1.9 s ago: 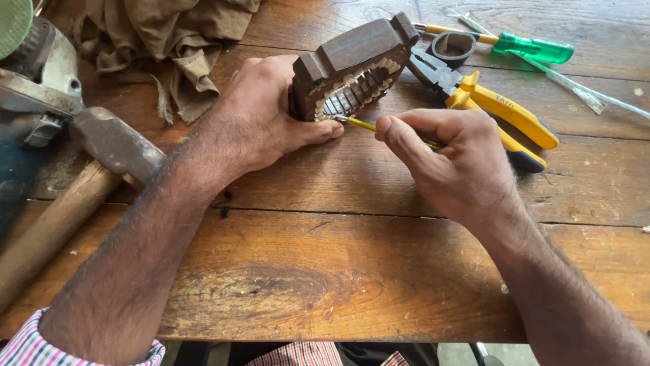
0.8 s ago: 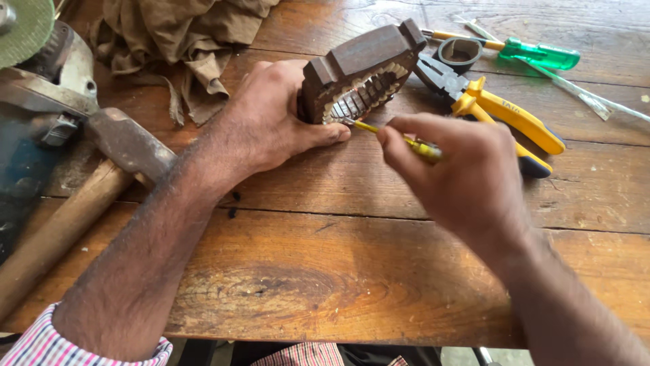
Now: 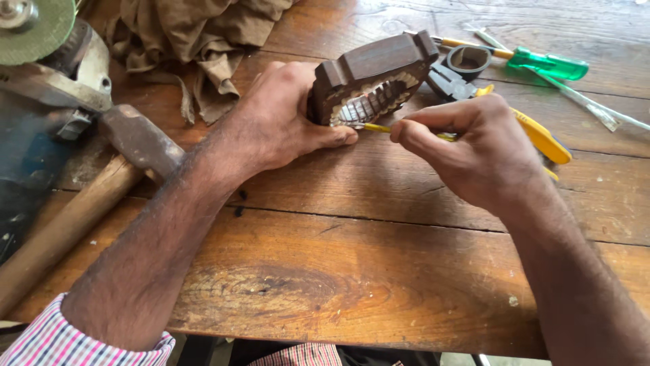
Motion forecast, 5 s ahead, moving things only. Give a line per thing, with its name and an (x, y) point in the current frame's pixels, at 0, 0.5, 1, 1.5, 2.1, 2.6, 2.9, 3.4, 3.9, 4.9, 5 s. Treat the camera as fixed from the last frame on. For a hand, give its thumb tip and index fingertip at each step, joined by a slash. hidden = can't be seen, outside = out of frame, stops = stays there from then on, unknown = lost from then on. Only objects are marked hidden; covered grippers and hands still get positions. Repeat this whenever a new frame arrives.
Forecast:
brown metal motor stator: (373, 79) (365, 85) (361, 85) (365, 82) (375, 85) (374, 83) (377, 84) (378, 84) (374, 84) (380, 89) (383, 88)
small yellow tester screwdriver: (390, 130) (368, 141) (379, 127) (390, 132) (406, 149) (383, 138) (400, 147) (407, 143) (410, 136) (459, 67) (477, 93)
left hand: (354, 141)/(345, 104) (351, 144)/(341, 105) (351, 142)/(345, 102) (352, 145)/(343, 105) (356, 144)/(349, 108) (358, 143)/(349, 104) (358, 141)/(345, 105) (356, 143)/(345, 104) (340, 136)/(332, 99) (345, 160)/(344, 139) (348, 138)/(342, 124)
right hand: (401, 130)/(397, 127) (373, 162)/(384, 152) (391, 127)/(392, 128) (402, 118)/(392, 145) (382, 154)/(393, 144) (392, 137)/(391, 153) (382, 151)/(392, 145) (388, 138)/(397, 144) (395, 133)/(410, 131) (463, 80)/(463, 80) (476, 79)/(480, 75)

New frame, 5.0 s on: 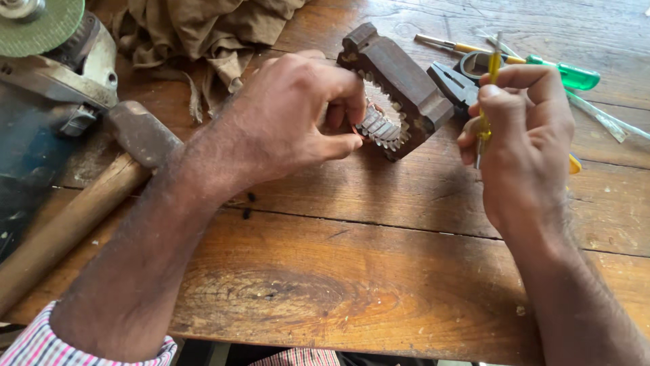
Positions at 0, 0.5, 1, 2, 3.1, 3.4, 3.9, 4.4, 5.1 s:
brown metal motor stator: (393, 91) (388, 92) (388, 91) (396, 78) (360, 60) (360, 62) (363, 64) (380, 68) (370, 59)
small yellow tester screwdriver: (489, 100) (473, 89) (465, 101) (479, 116) (430, 134) (432, 133) (424, 133) (383, 112) (403, 129)
left hand: (356, 140)/(349, 127) (364, 143)/(355, 132) (375, 136)/(356, 135) (400, 117)/(387, 113) (363, 38)/(356, 12) (363, 39)/(349, 16) (369, 46)/outside (390, 80)/(368, 26) (373, 81)/(365, 21)
right hand: (488, 86)/(491, 81) (459, 98)/(473, 85) (453, 109)/(454, 78) (439, 118)/(459, 64) (415, 136)/(423, 117) (418, 137)/(424, 112) (410, 136)/(416, 116) (389, 137)/(388, 116) (384, 124)/(386, 98)

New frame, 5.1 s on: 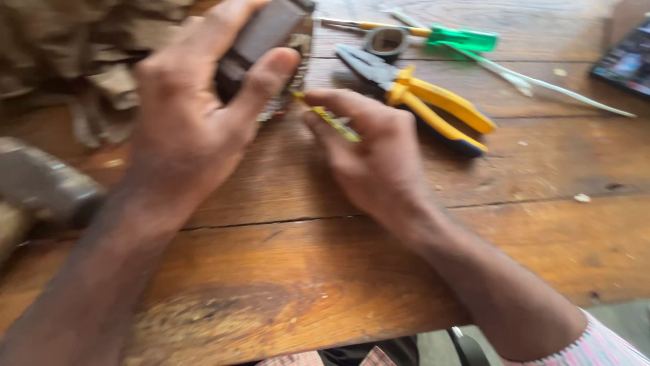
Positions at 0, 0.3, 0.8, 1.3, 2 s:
brown metal motor stator: (268, 51) (271, 49) (277, 48) (281, 48) (290, 54)
small yellow tester screwdriver: (327, 117) (315, 101) (347, 119) (350, 120) (353, 115)
left hand: (274, 73)/(254, 12) (299, 66)/outside (302, 73)/(283, 8) (302, 73)/(286, 15) (300, 80)/(297, 18)
right hand: (307, 115)/(304, 88) (322, 102)/(307, 94) (329, 123)/(328, 100) (332, 127)/(329, 103) (334, 114)/(327, 99)

